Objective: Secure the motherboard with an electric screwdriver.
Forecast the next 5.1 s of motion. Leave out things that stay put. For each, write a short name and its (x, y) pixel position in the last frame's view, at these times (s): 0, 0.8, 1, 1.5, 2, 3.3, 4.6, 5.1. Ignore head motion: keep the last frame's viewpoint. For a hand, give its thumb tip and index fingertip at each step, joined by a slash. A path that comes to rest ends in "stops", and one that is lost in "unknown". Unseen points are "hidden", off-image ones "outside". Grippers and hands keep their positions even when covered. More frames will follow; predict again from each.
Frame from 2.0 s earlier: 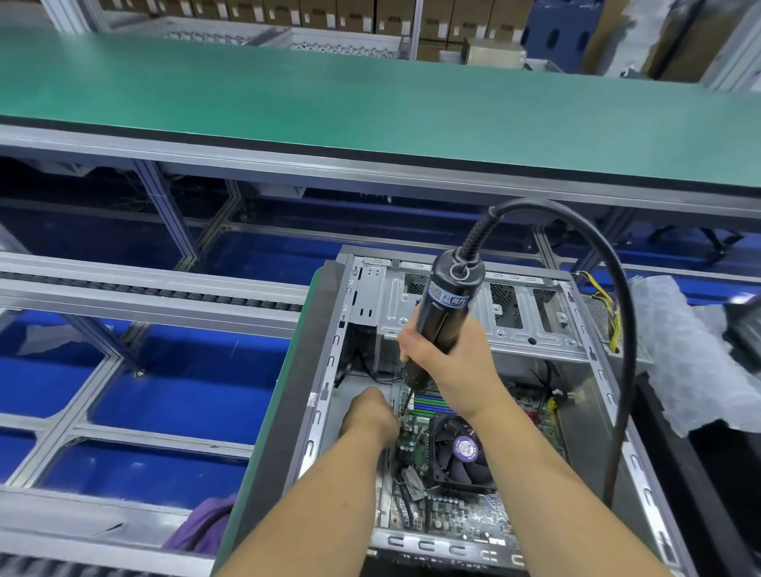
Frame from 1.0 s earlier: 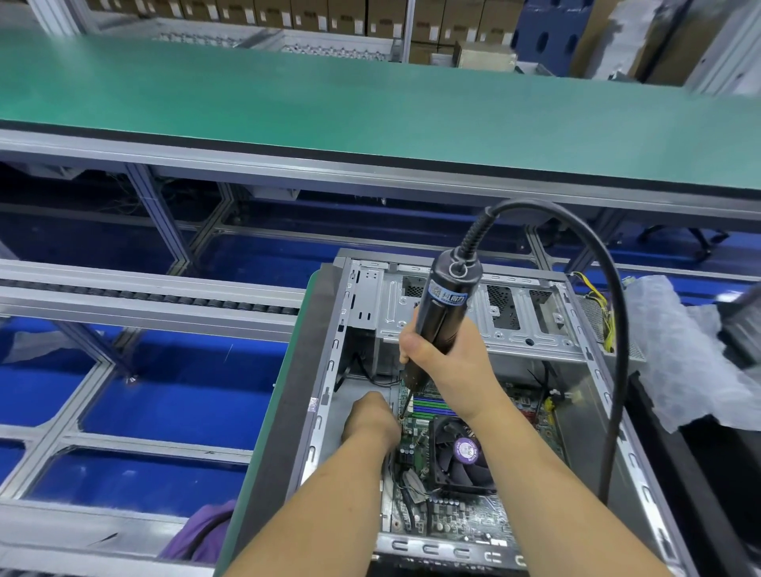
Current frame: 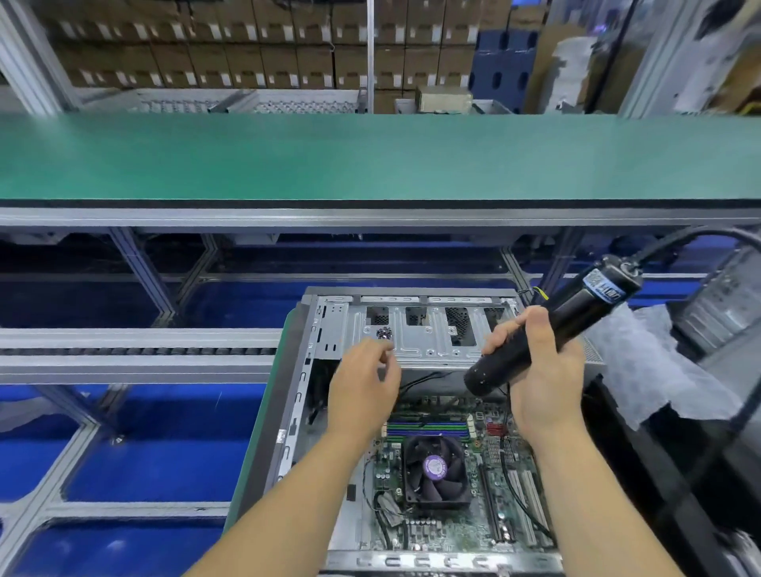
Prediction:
black corded electric screwdriver: (552, 327) (562, 327) (560, 326) (562, 329) (609, 313) (709, 320) (683, 315) (675, 313)
left hand: (390, 359)/(395, 354) (381, 328)/(390, 332) (382, 329)/(384, 331) (381, 327)/(377, 337) (452, 390)/(456, 388) (485, 416)/(488, 408) (481, 418)/(486, 400) (481, 419)/(482, 395)
right hand: (531, 308)/(512, 330) (543, 311)/(523, 330) (540, 311)/(518, 331) (540, 314)/(520, 329) (588, 292)/(559, 314) (692, 294)/(666, 311) (658, 294)/(627, 317) (650, 294)/(625, 317)

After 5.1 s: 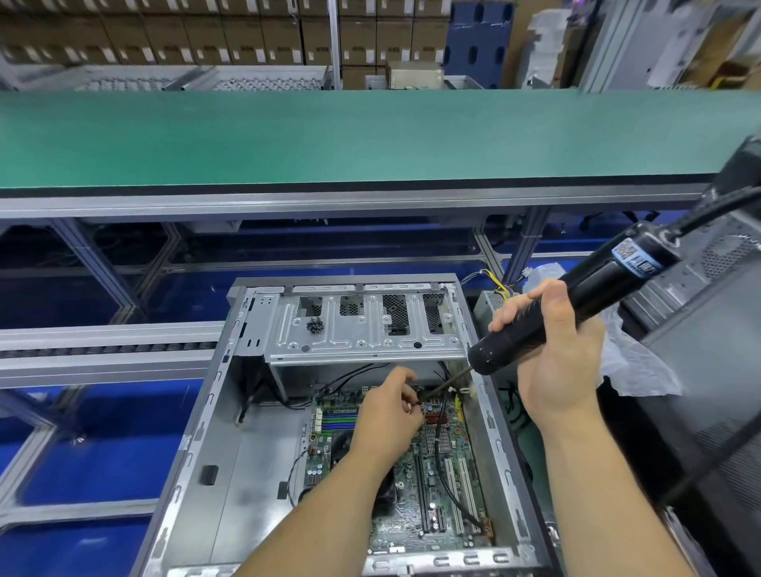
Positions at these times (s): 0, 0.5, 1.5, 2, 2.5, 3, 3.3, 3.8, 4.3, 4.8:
black corded electric screwdriver: (571, 300) (540, 301) (494, 318) (483, 327) (478, 329) (472, 329) (472, 329) (449, 333) stops
small screw: (421, 400) (421, 411) (418, 421) (413, 428) (407, 430) (404, 430) (405, 429) hidden hidden hidden
left hand: (416, 409)/(417, 384) (418, 414)/(426, 387) (406, 416)/(416, 392) (378, 410)/(393, 398) stops
right hand: (546, 280)/(525, 304) (508, 289)/(498, 301) (452, 315)/(451, 336) (442, 328)/(449, 340) (438, 329)/(443, 342) (434, 332)/(442, 339) (432, 334)/(441, 343) (409, 342)/(425, 360) stops

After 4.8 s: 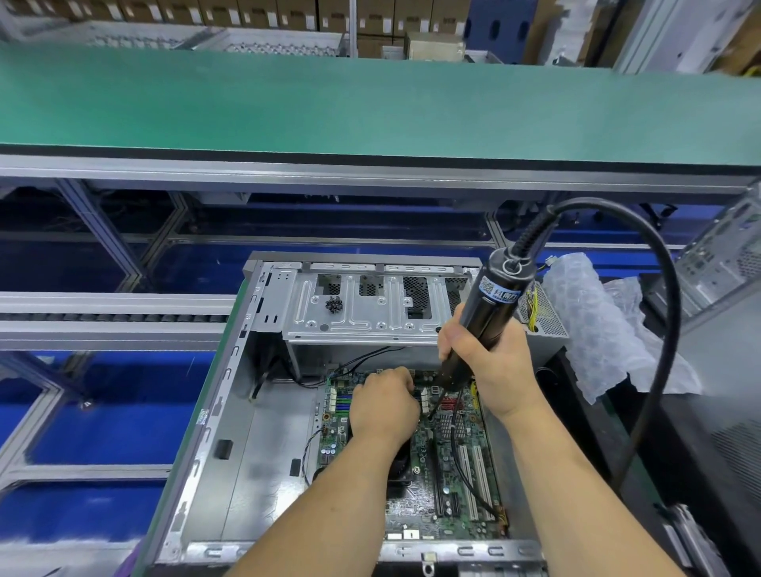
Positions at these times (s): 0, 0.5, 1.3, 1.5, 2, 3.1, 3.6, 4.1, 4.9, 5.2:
black corded electric screwdriver: (485, 319) (496, 316) (607, 333) (579, 330) (570, 325) (561, 319) (586, 322) (643, 331) (648, 314) (654, 311)
left hand: (396, 394)/(410, 386) (402, 388)/(414, 385) (330, 298)/(339, 293) (323, 305)/(334, 314) (318, 299)/(327, 309) (322, 297)/(326, 303) (394, 322)/(402, 318) (443, 398)/(450, 398) (438, 391)/(440, 394) (435, 389)/(440, 390)
right hand: (443, 325)/(449, 343) (458, 323)/(454, 335) (583, 308)/(562, 325) (557, 310)/(526, 326) (547, 303)/(521, 324) (534, 295)/(517, 319) (567, 296)/(537, 319) (625, 301)/(585, 326) (636, 278)/(600, 306) (638, 276)/(609, 301)

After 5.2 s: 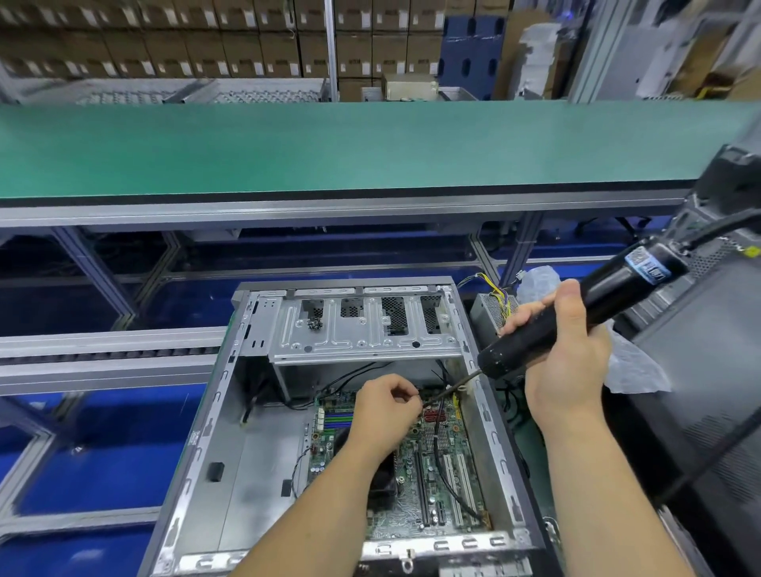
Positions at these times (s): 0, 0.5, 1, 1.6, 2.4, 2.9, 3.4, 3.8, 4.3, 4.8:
black corded electric screwdriver: (579, 309) (591, 305) (601, 307) (615, 312) (607, 312) (616, 303) (616, 304) (623, 308) (622, 307) (602, 296)
small screw: (422, 404) (418, 396) (417, 386) (415, 382) (415, 385) (405, 378) (411, 376) (413, 376) (415, 378) (424, 390)
left hand: (415, 400)/(419, 401) (410, 393)/(418, 393) (408, 389)/(415, 388) (405, 388)/(413, 385) (403, 389)/(414, 388) (396, 387)/(405, 382) (404, 387)/(412, 382) (408, 387)/(415, 382) (408, 391)/(414, 382) (415, 396)/(425, 390)
right hand: (562, 281)/(545, 304) (577, 270)/(559, 298) (593, 274)/(568, 297) (616, 276)/(578, 300) (603, 281)/(571, 297) (613, 269)/(571, 286) (613, 271)/(571, 286) (624, 276)/(576, 294) (618, 276)/(576, 294) (578, 271)/(551, 287)

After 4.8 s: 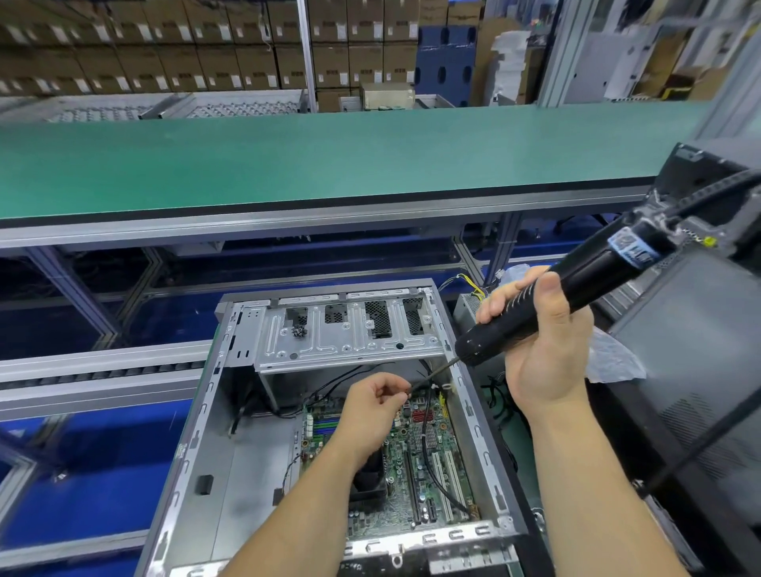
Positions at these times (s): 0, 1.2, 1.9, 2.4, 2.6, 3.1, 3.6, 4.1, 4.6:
black corded electric screwdriver: (561, 289) (473, 302) (443, 324) (454, 324) (455, 323) (450, 324) (441, 329) (428, 332) (430, 333)
left hand: (400, 397)/(410, 391) (415, 422)/(413, 417) (410, 453)/(415, 450) stops
right hand: (537, 267)/(517, 283) (427, 300)/(445, 319) (404, 333)/(419, 340) (412, 331)/(436, 341) (412, 330)/(436, 340) (408, 332)/(431, 342) (401, 337)/(422, 348) (393, 345)/(411, 355) (394, 347)/(414, 358)

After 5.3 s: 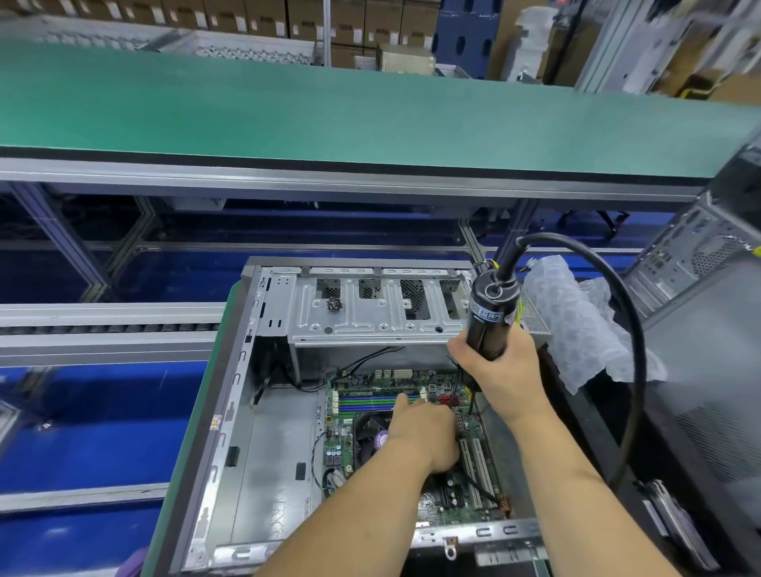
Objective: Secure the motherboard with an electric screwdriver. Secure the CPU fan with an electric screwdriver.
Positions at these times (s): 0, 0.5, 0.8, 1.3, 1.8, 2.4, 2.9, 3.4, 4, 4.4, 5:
black corded electric screwdriver: (486, 327) (569, 296) (623, 310) (625, 309) outside (644, 423) (534, 427) (540, 431) hidden hidden (547, 493)
open computer case with motherboard: (369, 399) (369, 399) (369, 399) (369, 399) (369, 399) (369, 399) (369, 399) (369, 399) (374, 399) (344, 376) (327, 387)
left hand: (442, 434)/(446, 435) (454, 401)/(456, 397) (407, 320)/(405, 308) (317, 304)/(331, 305) (382, 288)/(387, 276) (448, 380)/(454, 360) (459, 402)/(457, 387) (459, 405)/(458, 391) (327, 396)/(325, 382) (305, 429)/(310, 428) (348, 433)/(348, 432)
right hand: (449, 343)/(462, 348) (530, 278)/(517, 303) (577, 278)/(548, 306) (570, 282)/(536, 306) (715, 174)/(691, 216) (593, 388)/(611, 393) (498, 435)/(505, 443) (507, 433)/(510, 428) (516, 430)/(529, 413) (475, 362)/(481, 369) (376, 434)/(394, 471)

